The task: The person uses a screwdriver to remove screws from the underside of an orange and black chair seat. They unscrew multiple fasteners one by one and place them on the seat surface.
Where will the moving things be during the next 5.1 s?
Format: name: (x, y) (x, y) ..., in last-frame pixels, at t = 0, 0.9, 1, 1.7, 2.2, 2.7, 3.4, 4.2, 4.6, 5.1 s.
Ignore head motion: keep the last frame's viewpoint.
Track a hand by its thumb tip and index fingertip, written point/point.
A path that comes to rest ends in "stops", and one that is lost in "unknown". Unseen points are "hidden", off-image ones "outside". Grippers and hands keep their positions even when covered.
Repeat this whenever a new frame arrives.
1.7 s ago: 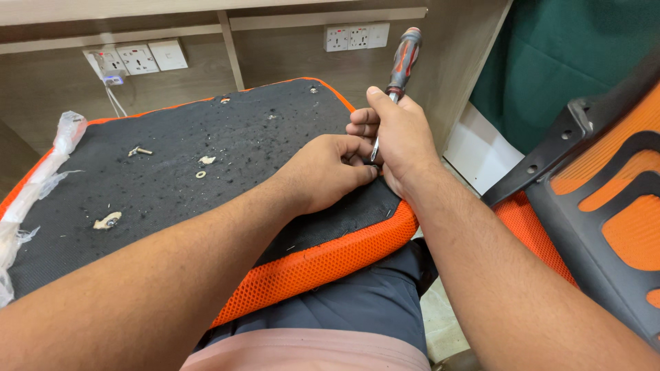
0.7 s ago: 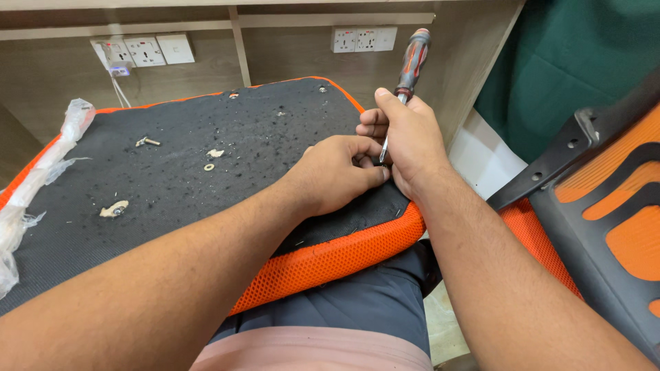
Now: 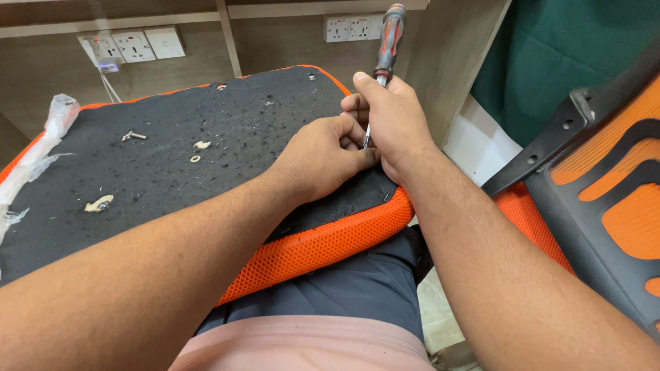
red and black screwdriver: (384, 70) (376, 70) (378, 72) (379, 71) (399, 74) (400, 78) (391, 78) (390, 77) (386, 78) (384, 77)
left hand: (374, 159)/(357, 156) (370, 159)/(361, 151) (371, 159)/(363, 157) (370, 160)/(361, 151) (373, 156)/(374, 149) (373, 156)/(371, 152) (368, 160)/(368, 150) (370, 161)/(368, 156) (372, 156)/(372, 155) (374, 154)/(361, 153)
right hand: (362, 73)/(360, 88) (357, 79)/(354, 93) (357, 76)/(352, 90) (360, 77)/(355, 92) (381, 71)/(371, 86) (381, 71)/(370, 86) (373, 74)/(367, 85) (373, 76)/(367, 88) (368, 77)/(364, 88) (366, 77)/(362, 87)

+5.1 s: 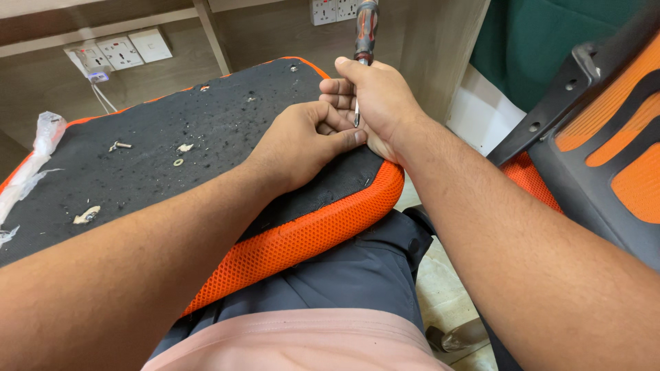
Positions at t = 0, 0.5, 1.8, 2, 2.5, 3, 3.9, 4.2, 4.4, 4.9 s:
red and black screwdriver: (363, 57) (365, 58) (307, 77) (258, 78) (192, 80) (181, 75) (54, 134) (60, 129) (56, 126) (49, 131)
black screw: hidden hidden (201, 143) (174, 146) (159, 150) (144, 155) hidden hidden hidden hidden
dark steel screw: hidden hidden hidden (159, 149) (131, 178) (108, 203) hidden hidden hidden (101, 186)
left hand: (359, 139)/(347, 139) (357, 145)/(350, 133) (211, 155)/(204, 144) (185, 160)/(179, 146) (137, 146)/(129, 130) (83, 187)/(89, 179) (85, 219)/(70, 210) (96, 215)/(75, 213) (93, 216)/(72, 210) (82, 199)/(82, 195)
right hand: (343, 59)/(342, 70) (344, 56)/(341, 67) (285, 85)/(291, 100) (238, 86)/(244, 108) (171, 84)/(186, 106) (169, 80)/(182, 111) (40, 162)/(57, 146) (39, 154)/(52, 141) (35, 148)/(52, 142) (45, 166)/(65, 171)

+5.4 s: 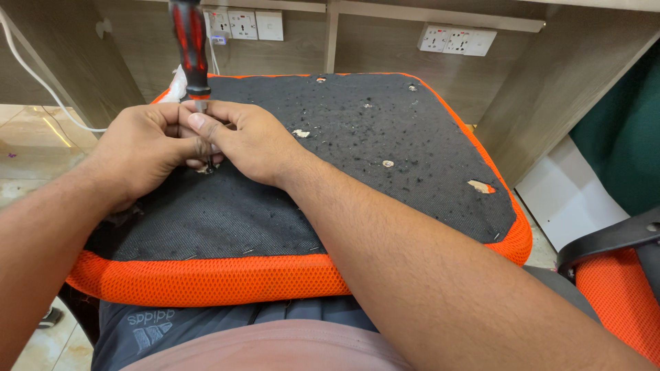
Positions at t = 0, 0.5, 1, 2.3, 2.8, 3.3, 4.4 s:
red and black screwdriver: (198, 88) (199, 87) (208, 87) (187, 84) (200, 86) (198, 85) (182, 82)
left hand: (210, 145)/(211, 138) (207, 136)/(215, 129) (208, 128)/(217, 124) (201, 127)/(203, 125) (204, 127)/(207, 123) (212, 128)/(213, 127) (199, 122)/(200, 124)
right hand: (196, 117)/(184, 108) (205, 117)/(191, 118) (209, 111)/(195, 118) (211, 114)/(207, 118) (210, 120)/(206, 117) (213, 115)/(201, 95) (208, 121)/(202, 105)

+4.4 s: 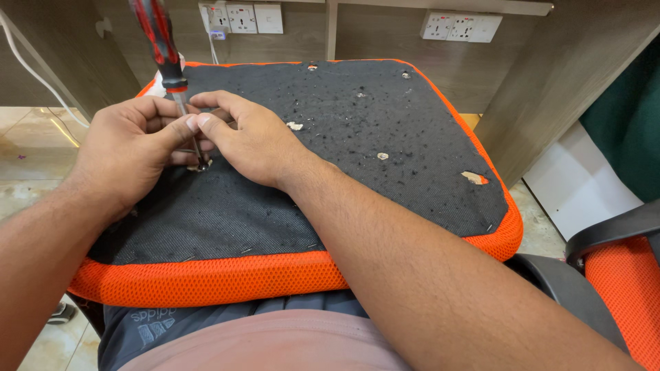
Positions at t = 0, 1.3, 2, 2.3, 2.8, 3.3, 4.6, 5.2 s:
red and black screwdriver: (174, 80) (162, 83) (158, 66) (165, 64) (161, 59) (171, 64) (178, 62) (170, 62)
dark steel screw: (202, 164) (211, 162) hidden hidden hidden hidden (221, 152) hidden
left hand: (193, 121)/(195, 123) (198, 128)/(208, 120) (181, 102)/(184, 105) (171, 97)/(182, 105) (166, 95)/(181, 107) (174, 100)/(188, 109) (172, 95)/(188, 110) (166, 92)/(180, 107)
right hand: (203, 120)/(197, 104) (218, 136)/(211, 111) (208, 168)/(215, 162) (207, 169)/(203, 164) (206, 171)/(204, 164) (197, 173)/(211, 163) (207, 169)/(211, 158) (198, 164)/(205, 153)

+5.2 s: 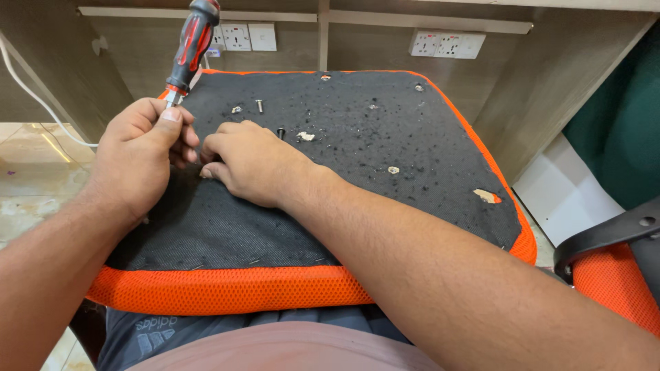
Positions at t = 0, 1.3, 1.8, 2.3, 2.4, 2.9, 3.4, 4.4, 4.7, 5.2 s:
right hand: (206, 176)/(211, 165) (204, 181)/(212, 170) (196, 182)/(199, 173) (200, 181)/(214, 171) (197, 182)/(202, 165) (194, 179)/(207, 166) (208, 191)/(206, 180) (205, 196)/(210, 182) (211, 184)/(205, 175) (211, 180)/(206, 159)

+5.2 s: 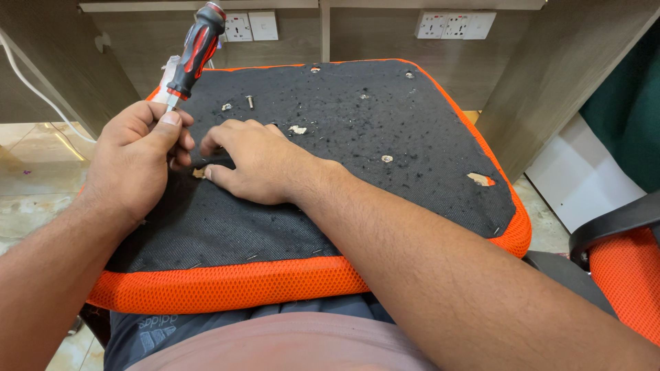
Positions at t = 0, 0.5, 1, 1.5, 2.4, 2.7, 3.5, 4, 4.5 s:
red and black screwdriver: (180, 85) (177, 81) (177, 82) (179, 81) (178, 82) (174, 81) (174, 77) stops
right hand: (210, 176)/(204, 154) (212, 186)/(201, 176) (211, 175)/(206, 164) (213, 186)/(206, 175) (220, 167)/(222, 157) (220, 167)/(203, 154) (216, 163)/(212, 160) (223, 173)/(216, 167) (217, 174)/(219, 160)

